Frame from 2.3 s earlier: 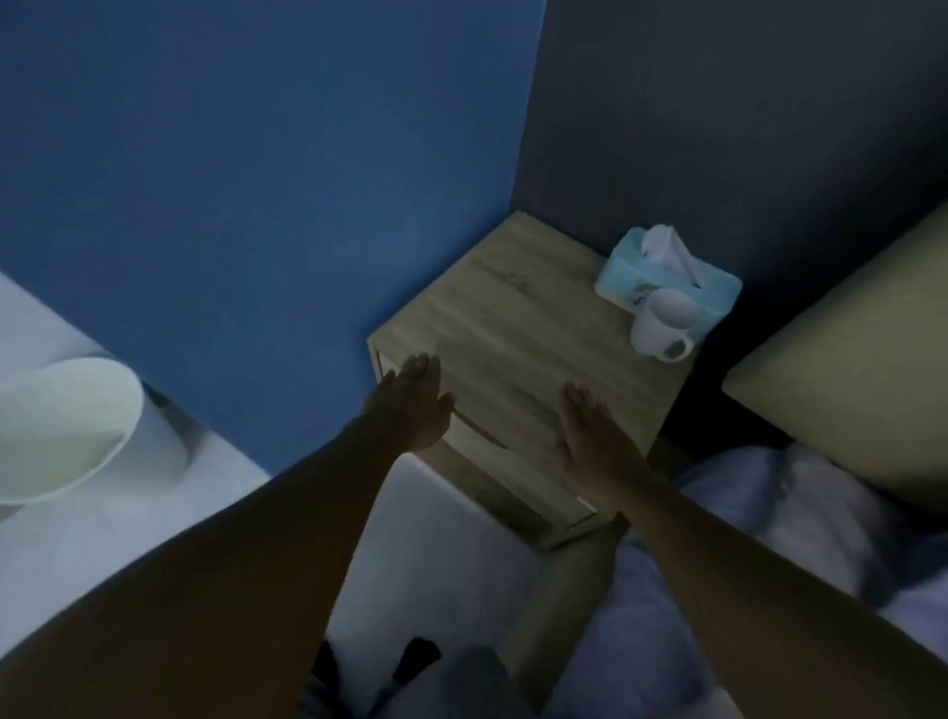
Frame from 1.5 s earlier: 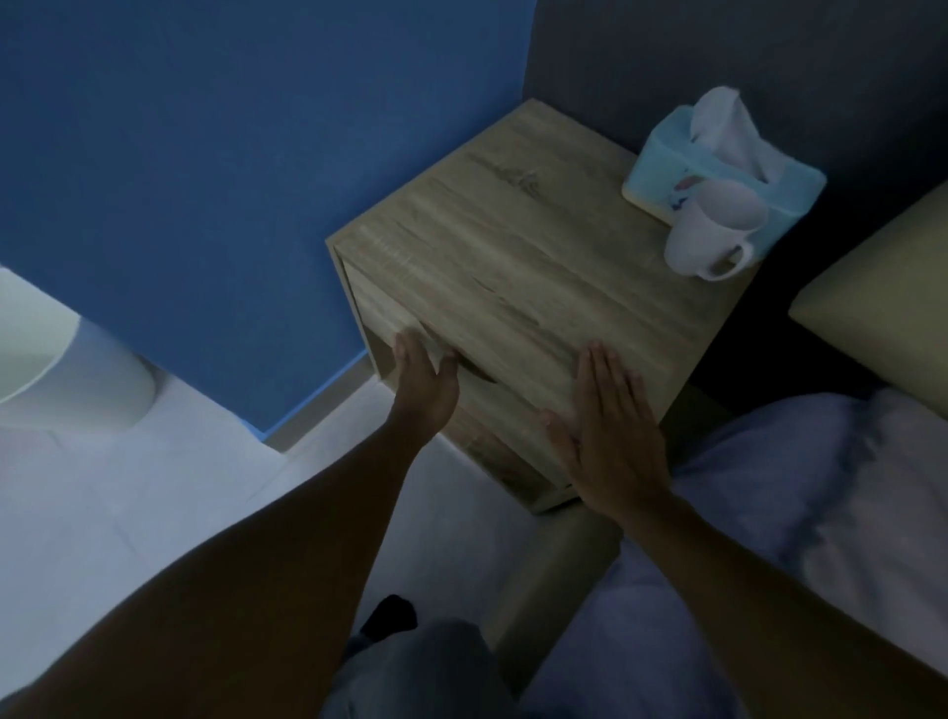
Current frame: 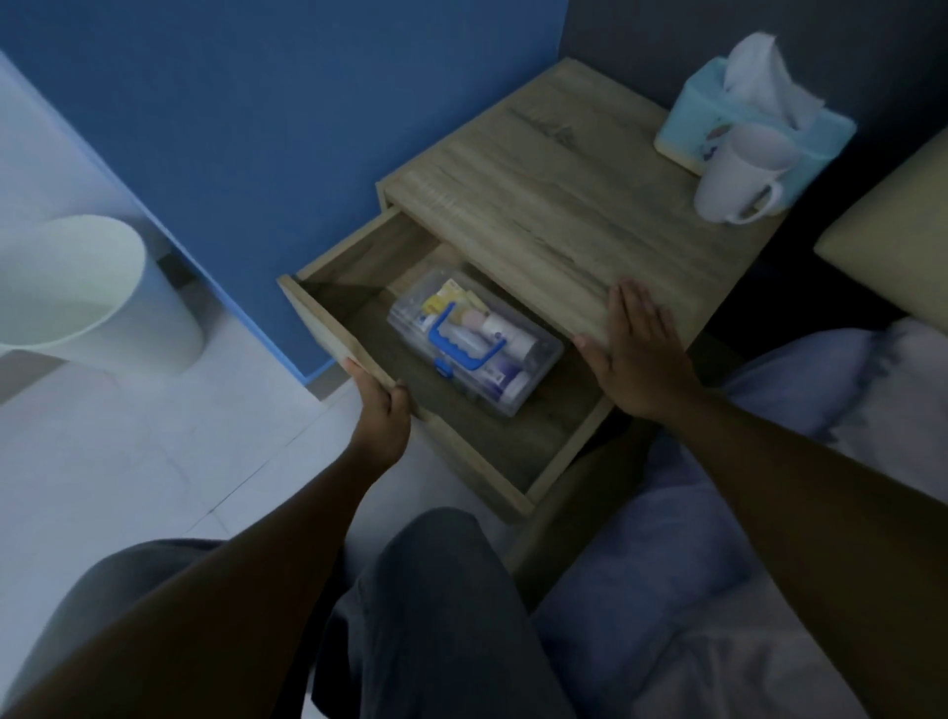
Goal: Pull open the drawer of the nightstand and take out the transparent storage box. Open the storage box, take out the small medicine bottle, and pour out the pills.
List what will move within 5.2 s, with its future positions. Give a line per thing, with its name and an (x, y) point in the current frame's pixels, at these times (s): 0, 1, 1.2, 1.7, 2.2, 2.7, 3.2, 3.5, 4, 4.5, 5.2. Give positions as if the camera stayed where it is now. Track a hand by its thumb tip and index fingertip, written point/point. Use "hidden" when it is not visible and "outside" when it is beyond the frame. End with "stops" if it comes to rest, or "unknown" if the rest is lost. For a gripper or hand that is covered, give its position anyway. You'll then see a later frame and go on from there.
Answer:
wooden nightstand drawer: (437, 371) (462, 377) stops
transparent storage box with blue handle: (474, 340) (463, 349) (464, 348) (457, 351) (449, 182) (472, 140) (475, 153) (465, 145) (466, 143) (467, 145) (480, 148)
left hand: (407, 374)/(352, 346) (416, 325)/(404, 286) (417, 327)/(398, 303) (397, 321)/(385, 309) (353, 101)/(326, 113) (412, 64)/(396, 82) (414, 83)/(381, 82) (412, 141)/(411, 159) (429, 177)/(428, 177) (427, 204)/(419, 167) (433, 198)/(425, 129)
right hand: (582, 336)/(619, 291) (510, 378)/(532, 347) (518, 355)/(544, 338) (519, 370)/(534, 355) (537, 175)/(565, 176) (544, 123)/(565, 129) (545, 135)/(562, 153) (497, 158)/(536, 118) (486, 213)/(548, 116) (488, 207)/(546, 119) (602, 81)/(646, 15)

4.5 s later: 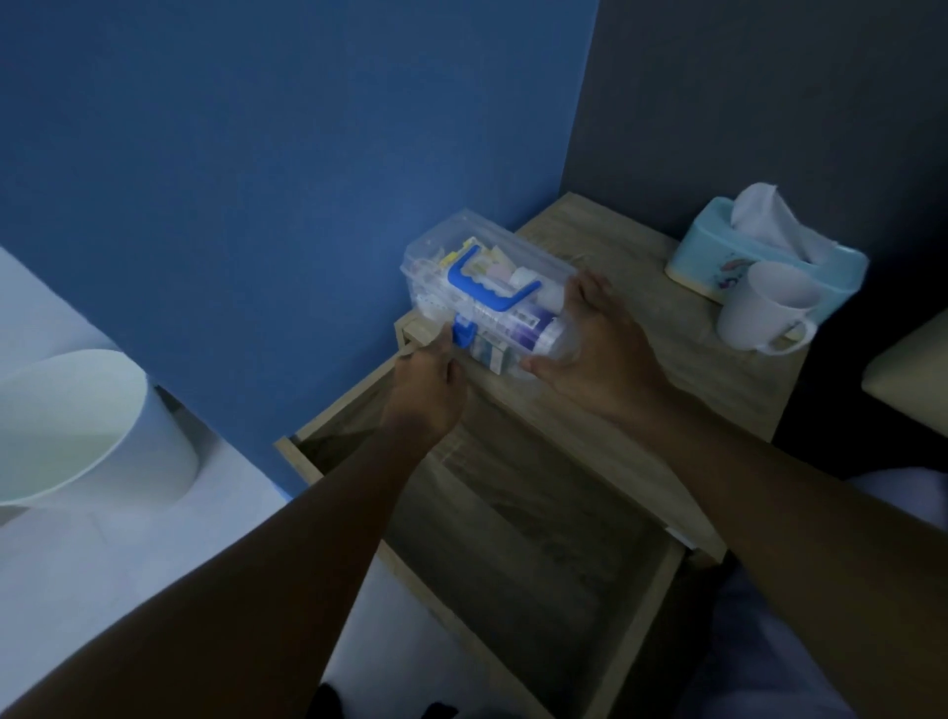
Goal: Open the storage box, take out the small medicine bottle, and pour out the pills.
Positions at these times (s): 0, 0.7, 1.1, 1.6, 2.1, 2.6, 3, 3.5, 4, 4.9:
small clear medicine bottle: hidden hidden hidden hidden (508, 265) (575, 263) (644, 297) (720, 338) (705, 355) (666, 384)
pink bottle cap: hidden (500, 277) (500, 277) (498, 272) (497, 268) (562, 260) (631, 292) (719, 329) (711, 339) (737, 375)
left hand: (454, 352)/(444, 314) (459, 344)/(450, 279) (456, 345)/(450, 279) (453, 345)/(447, 277) (452, 344)/(445, 280) (468, 343)/(455, 278) (595, 300)/(639, 305) (676, 326)/(728, 337) (669, 348)/(727, 364) (683, 391)/(676, 373)
right hand: (520, 357)/(573, 271) (629, 240)/(666, 183) (594, 283)/(643, 248) (496, 275)/(485, 249) (501, 272)/(488, 256) (560, 279)/(548, 241) (631, 299)/(623, 268) (742, 337)/(709, 293) (700, 378)/(679, 285) (730, 381)/(734, 361)

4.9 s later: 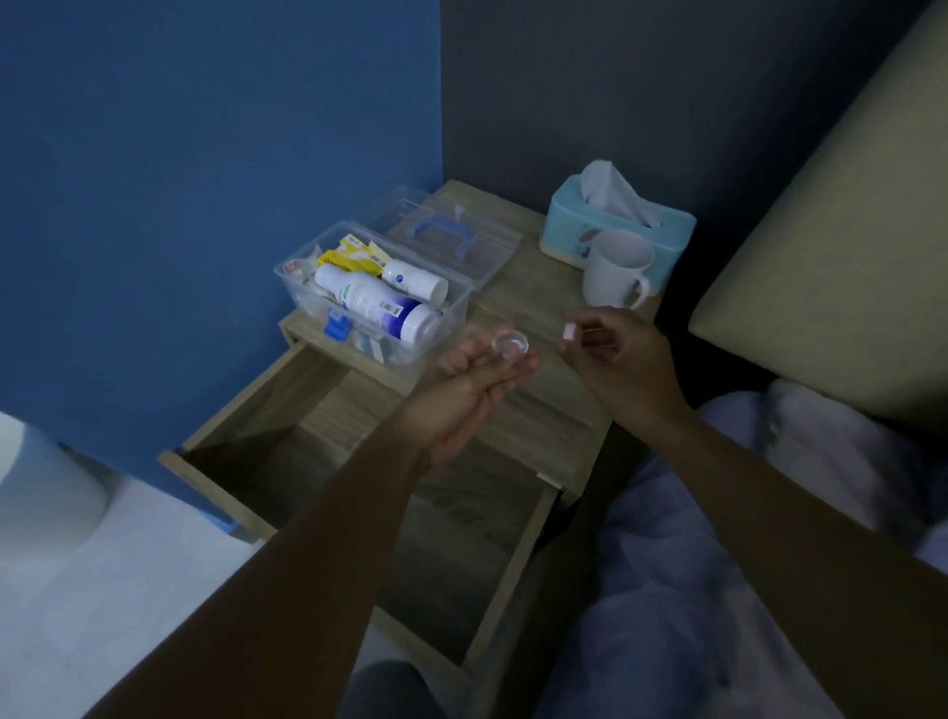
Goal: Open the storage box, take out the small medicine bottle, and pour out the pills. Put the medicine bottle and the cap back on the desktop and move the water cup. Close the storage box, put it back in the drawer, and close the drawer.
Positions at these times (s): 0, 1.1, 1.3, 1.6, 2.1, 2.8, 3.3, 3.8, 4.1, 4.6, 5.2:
transparent storage box with blue handle: (378, 289) (378, 289) (378, 289) (378, 289) (378, 289) (378, 289) (378, 289) (378, 289) (378, 289) (373, 292) (356, 287)
pink bottle cap: (570, 332) (571, 385) stops
white mug: (618, 270) (618, 270) (618, 270) (617, 267) (610, 268) (579, 280) (571, 311) (565, 315) (573, 315) stops
left hand: (517, 351)/(520, 337) (525, 369)/(512, 344) (517, 365)/(504, 338) (493, 390)/(477, 357) (492, 393)/(477, 364) (493, 391)/(480, 356) (493, 392)/(479, 353) (484, 403)/(478, 356) (385, 409)/(393, 386) (337, 357)/(310, 294) (335, 366)/(309, 309)
right hand: (563, 338)/(567, 320) (551, 403)/(586, 354) (569, 378)/(596, 342) (626, 288)/(649, 273) (582, 258)/(633, 235) (554, 283)/(603, 233) (546, 318)/(596, 270) (536, 325)/(584, 261) (459, 292)/(462, 263) (447, 244)/(465, 254) (387, 274)/(396, 241)

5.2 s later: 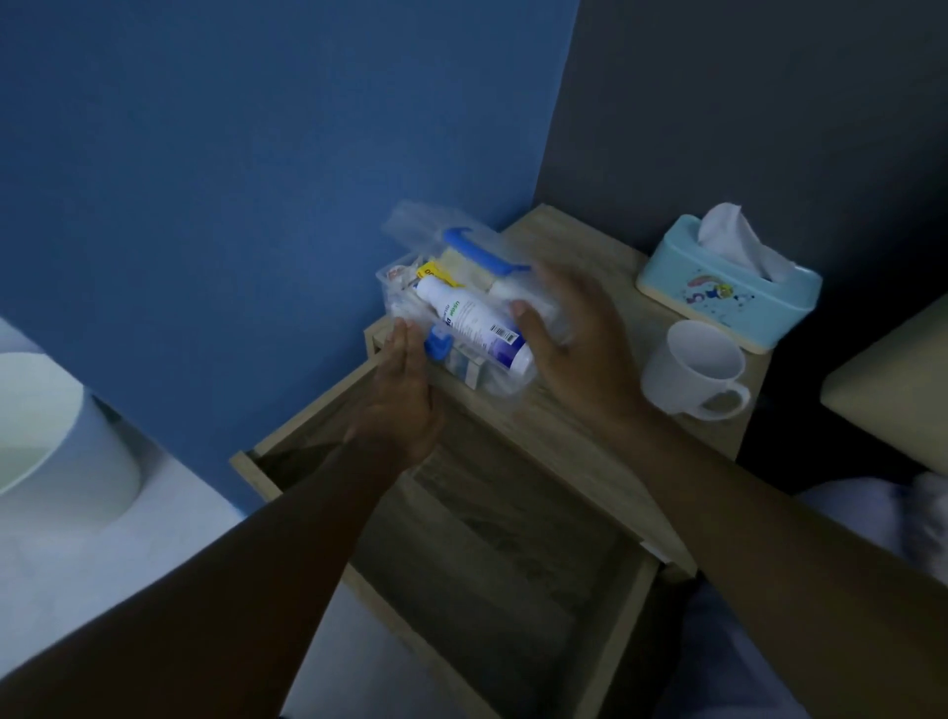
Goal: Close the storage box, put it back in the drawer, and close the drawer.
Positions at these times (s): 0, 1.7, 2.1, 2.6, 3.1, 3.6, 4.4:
transparent storage box with blue handle: (471, 307) (478, 304) (482, 310) (477, 339) (473, 472) (462, 510) (463, 517)
left hand: (431, 387)/(413, 322) (452, 381)/(435, 327) (411, 259)/(372, 235) (413, 273)/(394, 273) (397, 394)/(361, 388) (401, 465)/(387, 455) (404, 516)/(376, 448)
right hand: (522, 299)/(530, 264) (501, 357)/(507, 313) (557, 308)/(584, 295) (553, 350)/(560, 351) (568, 501)/(585, 474) (524, 544)/(541, 519) (540, 555)/(564, 510)

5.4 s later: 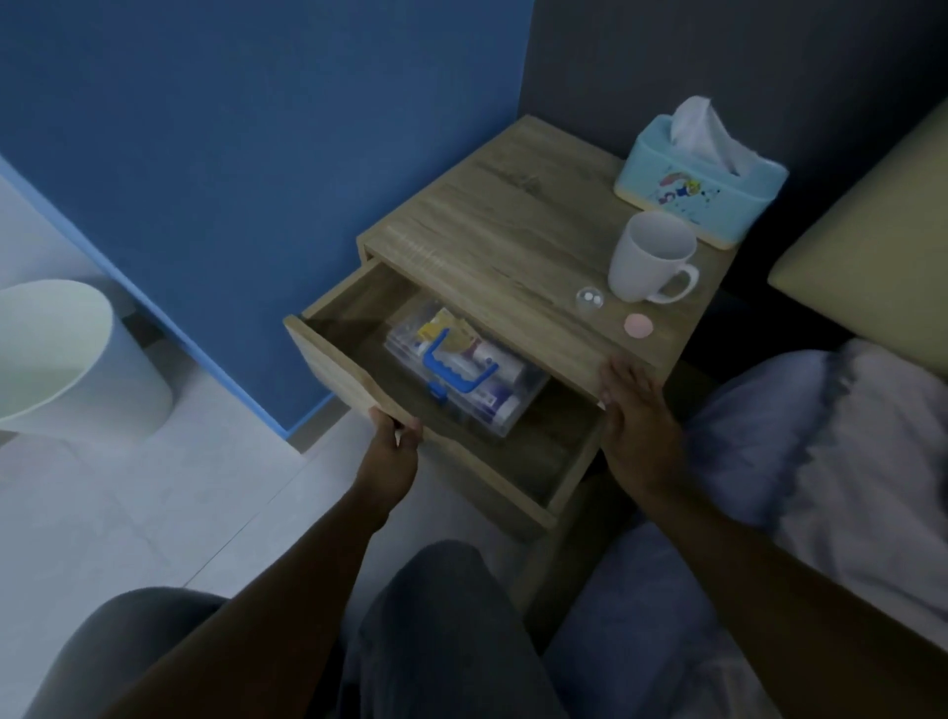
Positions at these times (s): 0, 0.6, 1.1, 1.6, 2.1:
wooden nightstand drawer: (444, 400) (471, 367) (483, 356) (499, 363) (499, 363)
left hand: (414, 418)/(396, 399) (475, 353)/(451, 345) (491, 337)/(470, 327) (472, 372)/(455, 350) (521, 354)/(512, 304)

